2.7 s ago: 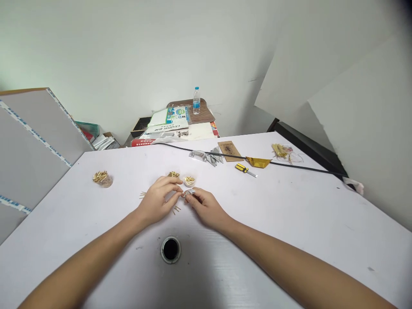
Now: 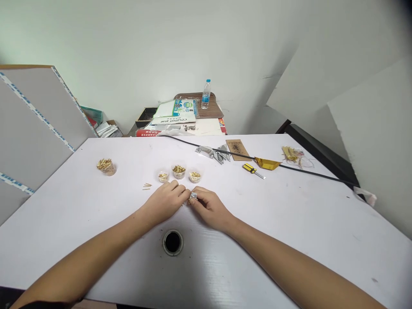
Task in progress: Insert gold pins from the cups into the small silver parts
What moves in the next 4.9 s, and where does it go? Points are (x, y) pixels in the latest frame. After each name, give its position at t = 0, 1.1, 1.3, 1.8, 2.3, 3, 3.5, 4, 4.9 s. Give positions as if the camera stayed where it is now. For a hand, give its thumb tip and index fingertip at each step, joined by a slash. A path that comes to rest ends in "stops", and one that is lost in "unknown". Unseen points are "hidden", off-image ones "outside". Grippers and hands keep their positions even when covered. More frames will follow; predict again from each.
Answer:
left hand: (181, 196)/(183, 199) (184, 199)/(180, 209) (185, 199)/(181, 210) (184, 197)/(177, 207) stops

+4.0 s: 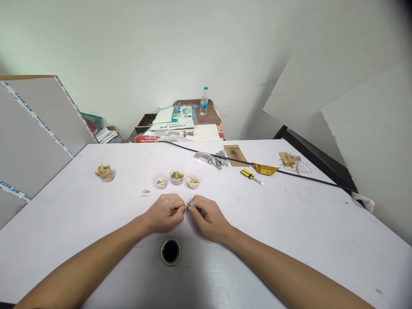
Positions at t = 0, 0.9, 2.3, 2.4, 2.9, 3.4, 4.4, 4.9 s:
small silver metal part: (192, 204) (190, 207) (191, 201) (192, 201) stops
left hand: (181, 208)/(175, 215) (179, 209)/(173, 215) (180, 202)/(183, 204) (179, 201)/(182, 204) (175, 183)/(178, 184) (176, 172)/(178, 175) (187, 195)/(187, 199) (187, 196)/(187, 200)
right hand: (189, 206)/(196, 216) (190, 208)/(193, 216) (189, 203)/(197, 213) (190, 203)/(198, 213) (190, 201)/(199, 211) (190, 202)/(200, 211) (189, 199)/(190, 209) (189, 200)/(190, 212)

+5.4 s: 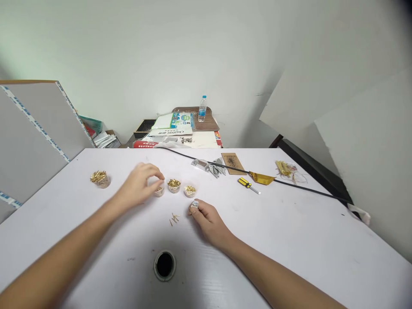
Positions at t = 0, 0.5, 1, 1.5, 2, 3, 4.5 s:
small silver metal part: (194, 204) (193, 204) (191, 206) (191, 205) (191, 207) (189, 209) (188, 212)
left hand: (163, 181)/(164, 182) (155, 187)/(160, 189) (154, 187)/(158, 190) (155, 188)/(158, 191) (159, 171)/(160, 173) (180, 210)/(184, 212) (180, 215)/(176, 224)
right hand: (190, 206)/(193, 217) (190, 206)/(191, 216) (188, 207)/(189, 217) (188, 208)/(189, 218) (187, 210)/(194, 220) (184, 212)/(187, 223) (185, 214)/(188, 224)

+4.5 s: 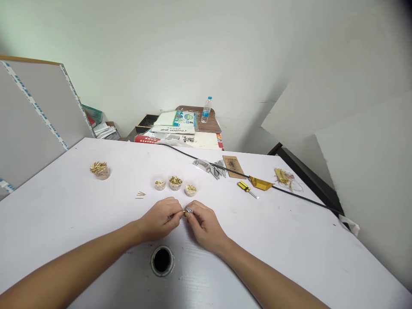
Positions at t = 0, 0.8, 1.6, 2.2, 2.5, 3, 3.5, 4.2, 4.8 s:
gold pin: (184, 211) (184, 216) (182, 215) (174, 211) hidden hidden hidden hidden hidden
left hand: (181, 212)/(176, 221) (179, 217)/(170, 223) (177, 217)/(174, 224) (172, 207)/(175, 211) (182, 208)/(187, 201) (186, 192)/(188, 190) (173, 176)/(177, 180) (182, 183)/(183, 184) (185, 206)/(184, 207)
right hand: (186, 212)/(189, 222) (187, 217)/(187, 226) (185, 216)/(190, 226) (187, 208)/(183, 215) (184, 211)/(186, 218) (186, 210)/(193, 220) (187, 208)/(193, 217) (187, 205)/(192, 215) (186, 210)/(187, 218)

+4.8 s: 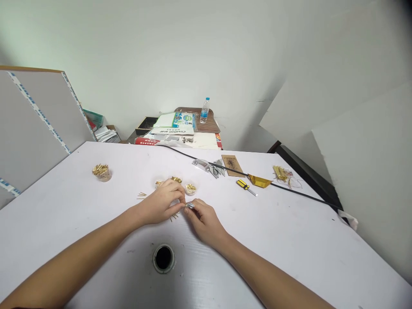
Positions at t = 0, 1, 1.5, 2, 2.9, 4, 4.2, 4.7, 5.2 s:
small silver metal part: (190, 205) (190, 207) (191, 209) (190, 208) (189, 208) (185, 212) stops
left hand: (184, 204)/(183, 206) (176, 192)/(177, 191) (156, 182)/(159, 182) (161, 178)/(163, 181) (181, 206)/(184, 206) (170, 210)/(173, 215) (171, 213)/(172, 217) (178, 213)/(172, 223) (178, 214)/(170, 222)
right hand: (185, 208)/(186, 216) (186, 209)/(193, 221) (188, 210)/(196, 221) (187, 211)/(198, 220) (187, 208)/(185, 218) (183, 213)/(189, 224) stops

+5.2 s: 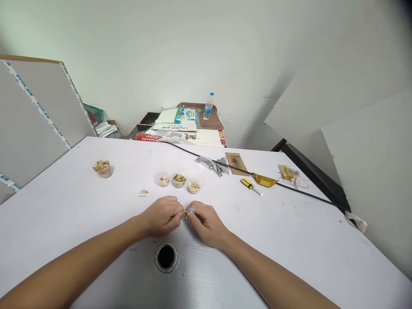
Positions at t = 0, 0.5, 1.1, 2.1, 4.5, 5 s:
small silver metal part: (191, 210) (191, 210) (191, 213) (197, 201) (193, 203) (191, 203)
gold pin: (185, 211) (186, 211) (185, 213) (177, 204) hidden hidden
left hand: (181, 213)/(174, 221) (182, 213)/(173, 220) (181, 215)/(173, 221) (175, 201)/(175, 206) unknown
right hand: (188, 213)/(196, 223) (189, 212)/(197, 223) (187, 213)/(195, 225) (194, 201)/(189, 205) (190, 207)/(188, 210) (188, 206)/(184, 208)

